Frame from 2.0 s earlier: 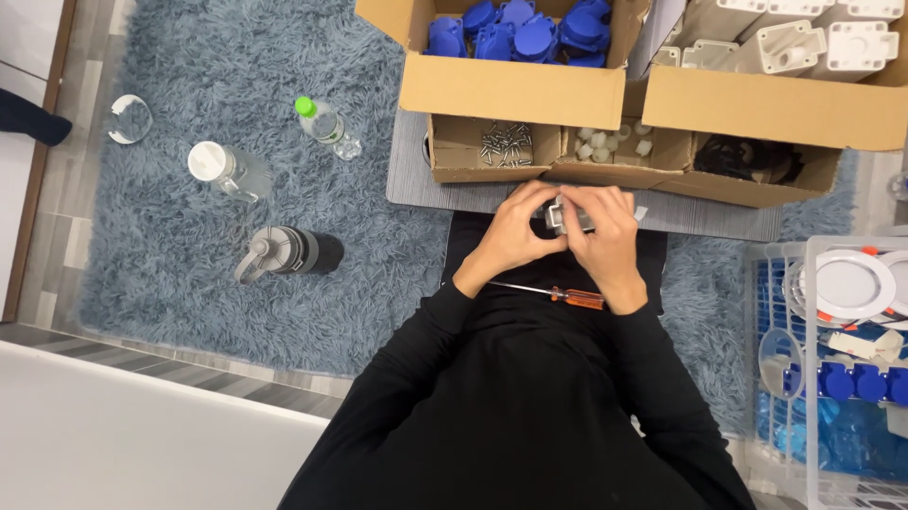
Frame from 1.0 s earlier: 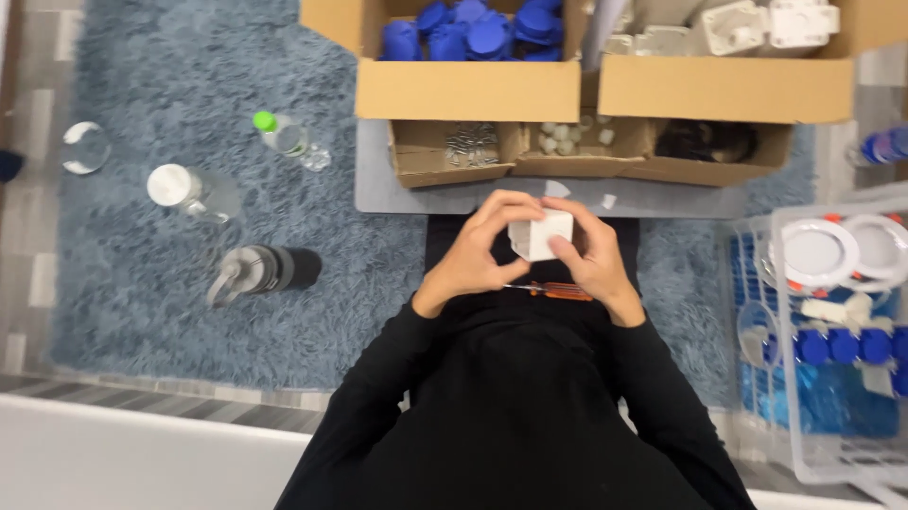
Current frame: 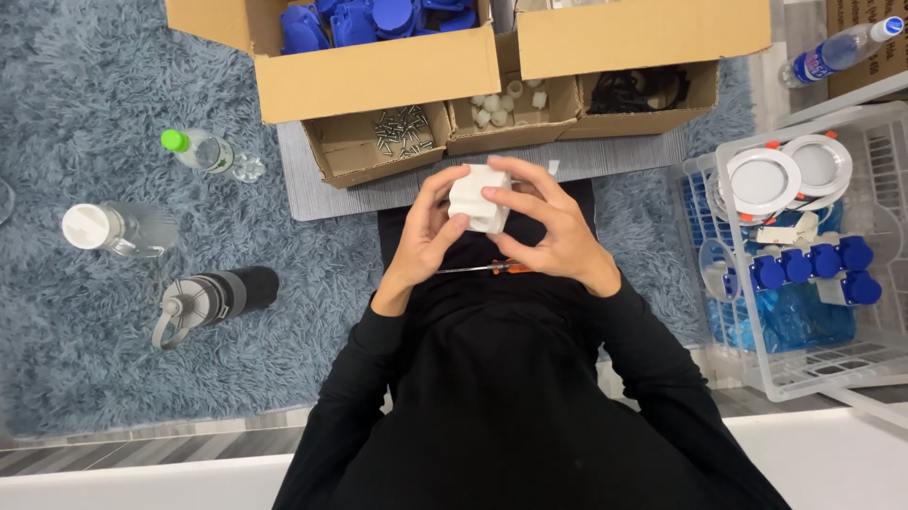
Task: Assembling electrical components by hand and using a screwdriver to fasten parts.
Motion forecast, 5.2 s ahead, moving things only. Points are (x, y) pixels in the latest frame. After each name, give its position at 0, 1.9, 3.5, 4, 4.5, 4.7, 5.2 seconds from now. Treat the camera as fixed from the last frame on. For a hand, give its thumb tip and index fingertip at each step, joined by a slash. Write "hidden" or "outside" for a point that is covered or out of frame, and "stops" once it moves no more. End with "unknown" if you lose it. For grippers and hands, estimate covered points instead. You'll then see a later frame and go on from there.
white plastic socket housing: (480, 197) outside hidden hidden outside stops
white socket with blue cap: (850, 289) (850, 289) (850, 289) (872, 269) (819, 231) (782, 205) (466, 200)
left hand: (465, 216)/(465, 167) (505, 199)/(509, 178) (520, 220)/(525, 208) (528, 249)/(534, 230) (509, 244)/(513, 229) (497, 225)/(500, 203) (468, 191)/(479, 167)
right hand: (486, 232)/(482, 190) outside unknown

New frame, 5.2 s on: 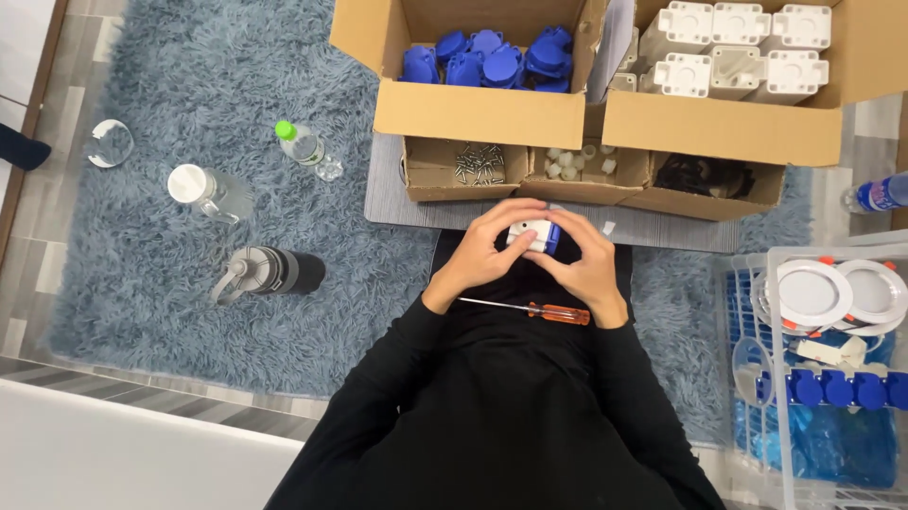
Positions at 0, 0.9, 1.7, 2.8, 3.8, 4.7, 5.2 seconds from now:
orange-handled screwdriver: (536, 310) (536, 310) (536, 310) (536, 310) (536, 310) (547, 310) (673, 297)
left hand: (533, 230)/(548, 211) (549, 227)/(516, 228) (542, 232)/(538, 214) (542, 221)/(550, 204) (550, 246)/(551, 225) (546, 246)/(548, 216) (547, 248)/(549, 217)
right hand: (525, 252)/(547, 215) (526, 249)/(547, 213) (528, 247)/(547, 212) (527, 249)/(550, 213) (539, 245)/(558, 205) (560, 324)/(558, 306) (704, 307)/(707, 294)

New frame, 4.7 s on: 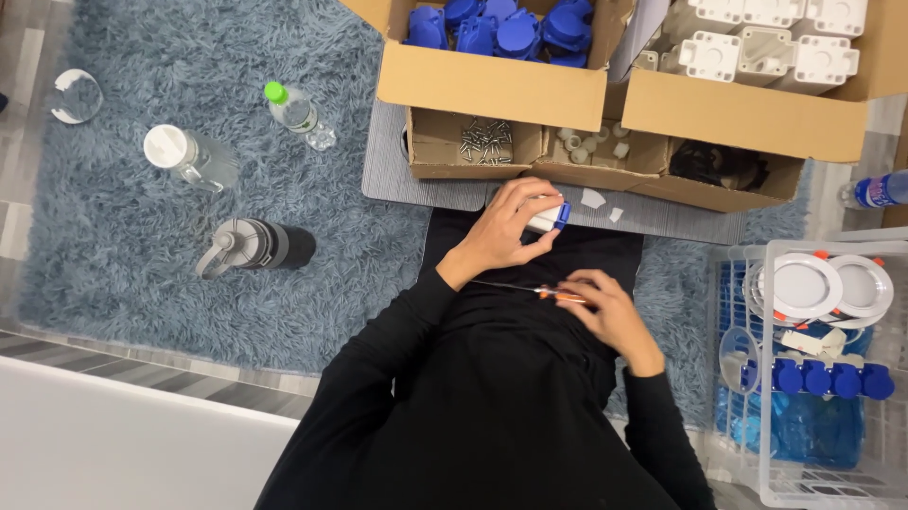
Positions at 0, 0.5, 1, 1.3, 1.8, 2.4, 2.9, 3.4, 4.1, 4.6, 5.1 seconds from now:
orange-handled screwdriver: (545, 292) (671, 279) (662, 263) (657, 262) (653, 263) (656, 261) (658, 262) (654, 261) (663, 261) stops
right hand: (562, 309)/(561, 290) (709, 298)/(712, 285) (701, 281)/(705, 268) (694, 275)/(694, 266) (694, 262)/(683, 264) (691, 263)/(687, 254) (700, 258)/(690, 255) (696, 258)/(686, 252) (696, 265)/(699, 251) stops

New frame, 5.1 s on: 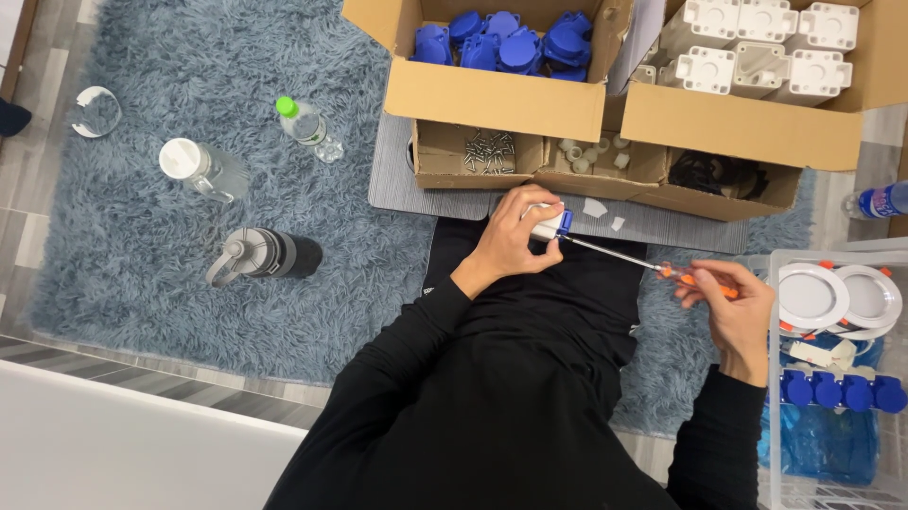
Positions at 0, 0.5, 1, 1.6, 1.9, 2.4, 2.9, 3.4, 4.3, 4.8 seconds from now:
orange-handled screwdriver: (663, 269) (663, 269) (676, 270) (683, 270) (689, 263) (686, 275) (665, 275) (658, 274) stops
left hand: (553, 239)/(559, 207) (554, 238)/(559, 208) (564, 235)/(572, 217) (495, 161)/(488, 162) (553, 235)/(554, 210) (555, 248)/(570, 210) (547, 244)/(564, 226) (560, 244)/(565, 228) stops
right hand: (698, 275)/(697, 263) (700, 273)/(697, 263) (715, 283)/(715, 270) (725, 285)/(723, 271) (722, 287)/(727, 267) (738, 285)/(736, 279) (714, 283)/(714, 276) (707, 275)/(696, 276) (690, 289)/(695, 269) (687, 294)/(696, 270)

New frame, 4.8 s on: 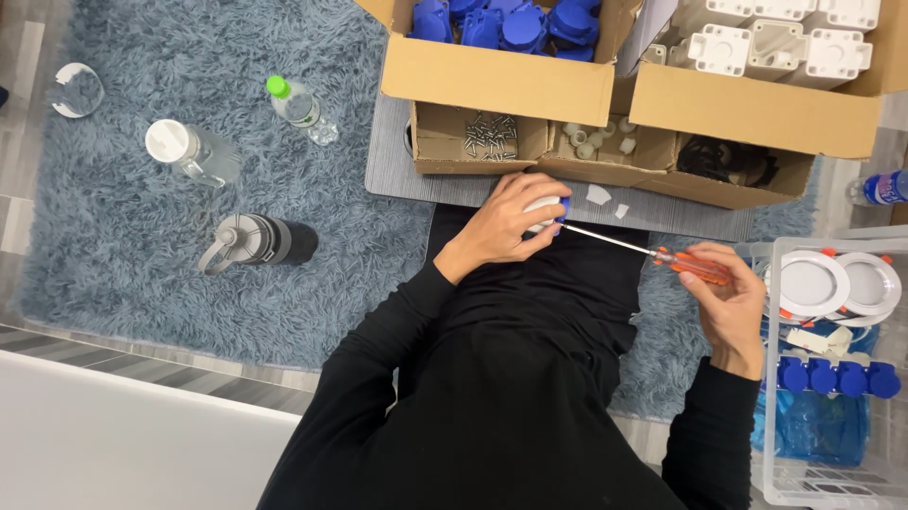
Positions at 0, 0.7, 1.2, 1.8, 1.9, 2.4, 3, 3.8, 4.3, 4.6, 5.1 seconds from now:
orange-handled screwdriver: (658, 255) (654, 261) (658, 255) (657, 261) (657, 262) (658, 264) (661, 262) (677, 260) (677, 258) (681, 252) (689, 247)
left hand: (553, 225)/(561, 213) (554, 225)/(562, 213) (554, 226)/(562, 214) (554, 226)/(562, 214) (554, 226)/(562, 214) (552, 229)/(562, 213) (551, 228)/(560, 214) (561, 222)/(572, 209) (511, 156)/(507, 156) (536, 201)/(528, 192) (557, 233)/(558, 183)
right hand: (687, 279)/(697, 255) (701, 258)/(684, 253) (686, 273)/(691, 252) (696, 267)/(689, 252) (698, 261)/(687, 256) (699, 262)/(690, 256) (694, 273)/(694, 259) (704, 286)/(717, 272) (706, 284)/(718, 273) (706, 281)/(720, 266) (733, 269)/(739, 255)

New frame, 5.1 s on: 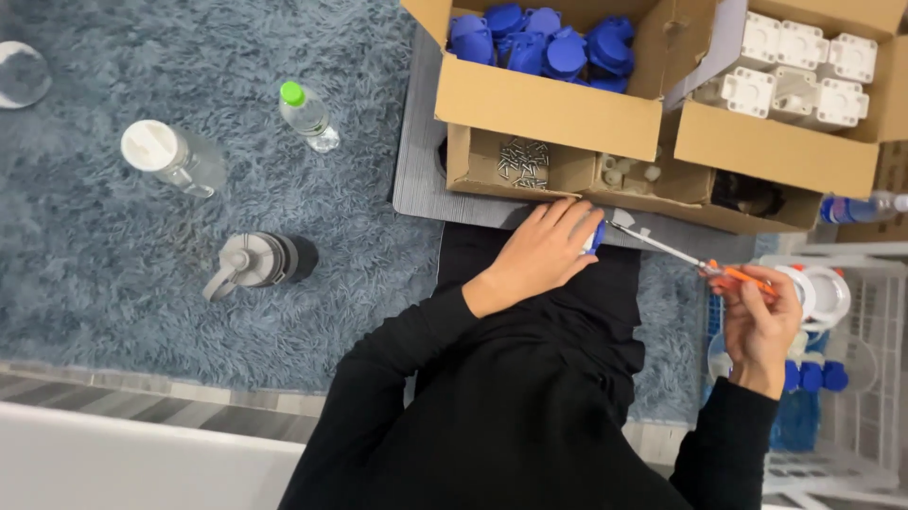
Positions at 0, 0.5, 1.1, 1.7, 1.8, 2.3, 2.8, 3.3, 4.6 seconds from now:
white socket with blue cap: (582, 234) (585, 239) (603, 233) (599, 230) (599, 232) (603, 235) stops
orange-handled screwdriver: (705, 266) (704, 286) (694, 278) stops
left hand: (592, 260)/(599, 211) (589, 261)/(602, 221) (609, 259)/(617, 244) (607, 252)/(616, 239) (607, 253)/(613, 241) (609, 252)/(618, 241) (603, 256)/(620, 247) stops
right hand: (749, 289)/(753, 275) (747, 305)/(753, 291) (734, 292)/(741, 280) (730, 293)/(736, 280) (734, 291)/(738, 277) (742, 284)/(740, 274) (726, 292)/(734, 277) (727, 283)/(728, 271) (721, 290)/(728, 272)

